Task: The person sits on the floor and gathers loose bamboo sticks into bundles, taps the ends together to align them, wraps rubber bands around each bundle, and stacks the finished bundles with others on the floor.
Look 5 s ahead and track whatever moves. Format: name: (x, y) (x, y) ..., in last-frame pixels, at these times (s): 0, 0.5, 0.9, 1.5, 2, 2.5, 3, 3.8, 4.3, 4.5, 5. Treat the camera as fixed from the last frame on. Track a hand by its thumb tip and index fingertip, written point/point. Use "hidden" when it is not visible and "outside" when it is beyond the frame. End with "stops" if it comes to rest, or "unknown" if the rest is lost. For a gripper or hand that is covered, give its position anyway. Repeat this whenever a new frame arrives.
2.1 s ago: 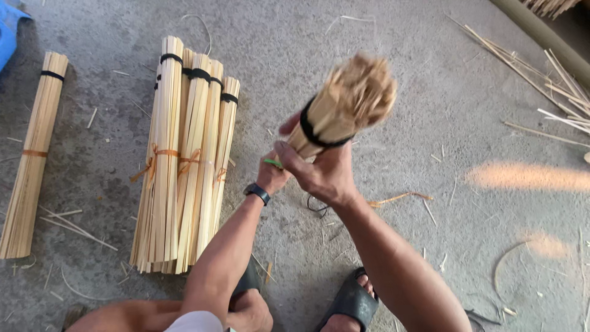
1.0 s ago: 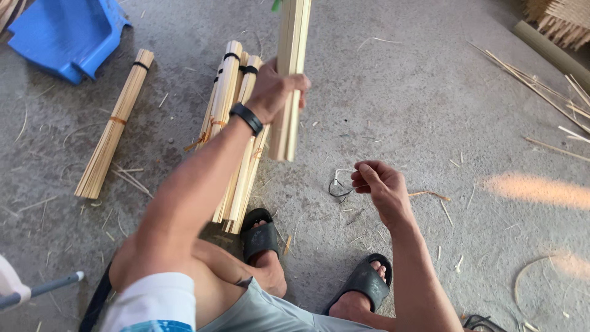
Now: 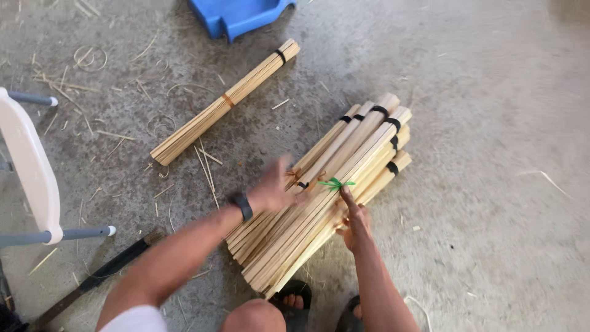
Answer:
bamboo stick bundle with green ribbon: (332, 188) (332, 188) (332, 188) (351, 210) (461, 196) hidden hidden hidden outside outside outside
bamboo stick bundle with orange tie: (227, 101) (242, 120) (293, 169) (309, 182) (367, 177) outside hidden outside outside outside outside
stack of tied bamboo bundles: (313, 184) (313, 184) (313, 184) (333, 202) (420, 206) hidden hidden outside outside outside outside
left hand: (308, 197)/(287, 153) (233, 140)/(230, 129) (302, 177)/(296, 180) (323, 197)/(323, 188) (373, 165)/(372, 184) unknown
right hand: (345, 193)/(350, 202) (364, 210)/(352, 219) (366, 210)/(345, 222) (381, 203)/(355, 208) (471, 179)/(443, 170) outside unknown

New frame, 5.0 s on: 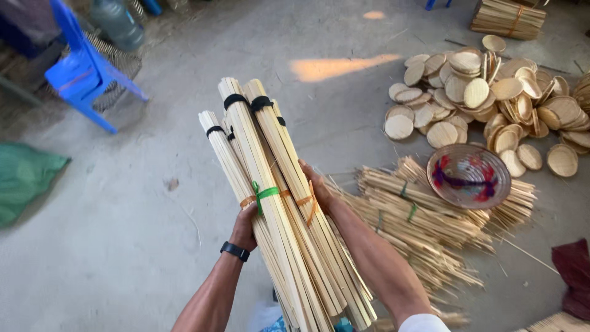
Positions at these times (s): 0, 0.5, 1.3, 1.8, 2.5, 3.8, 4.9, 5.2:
bamboo stick bundle with green ribbon: (268, 195) (258, 55) outside outside outside outside outside outside
bamboo stick bundle with orange tie: (247, 201) (241, 50) outside outside outside outside outside outside
stack of tied bamboo bundles: (290, 203) (275, 64) outside outside outside outside outside outside
left hand: (257, 202)/(266, 199) (249, 58)/(256, 64) outside outside outside outside outside outside
right hand: (303, 164)/(297, 163) (286, 27)/(281, 39) outside outside outside outside outside outside

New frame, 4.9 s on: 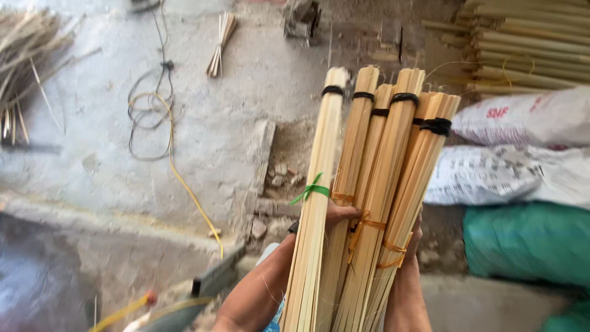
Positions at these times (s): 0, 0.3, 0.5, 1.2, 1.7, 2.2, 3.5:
bamboo stick bundle with green ribbon: (316, 192) (286, 148) (267, 162) (267, 162) (267, 162) hidden (263, 168)
bamboo stick bundle with orange tie: (343, 198) (314, 144) (302, 107) (298, 38) (299, 27) (286, 43) (294, 70)
stack of tied bamboo bundles: (376, 217) (338, 157) (323, 120) (314, 49) (310, 44) (286, 66) (290, 88)
left hand: (358, 211)/(350, 190) (325, 144)/(312, 124) (310, 104)/(303, 92) (302, 30)/(294, 29) (300, 25)/(297, 23) (283, 46)/(287, 50) (247, 133)/(261, 127)
right hand: (416, 208)/(396, 194) (372, 143)/(359, 137) (352, 114)/(342, 110) (335, 44)/(327, 46) (321, 52)/(316, 58) (289, 74)/(286, 82) (279, 148)/(278, 154)

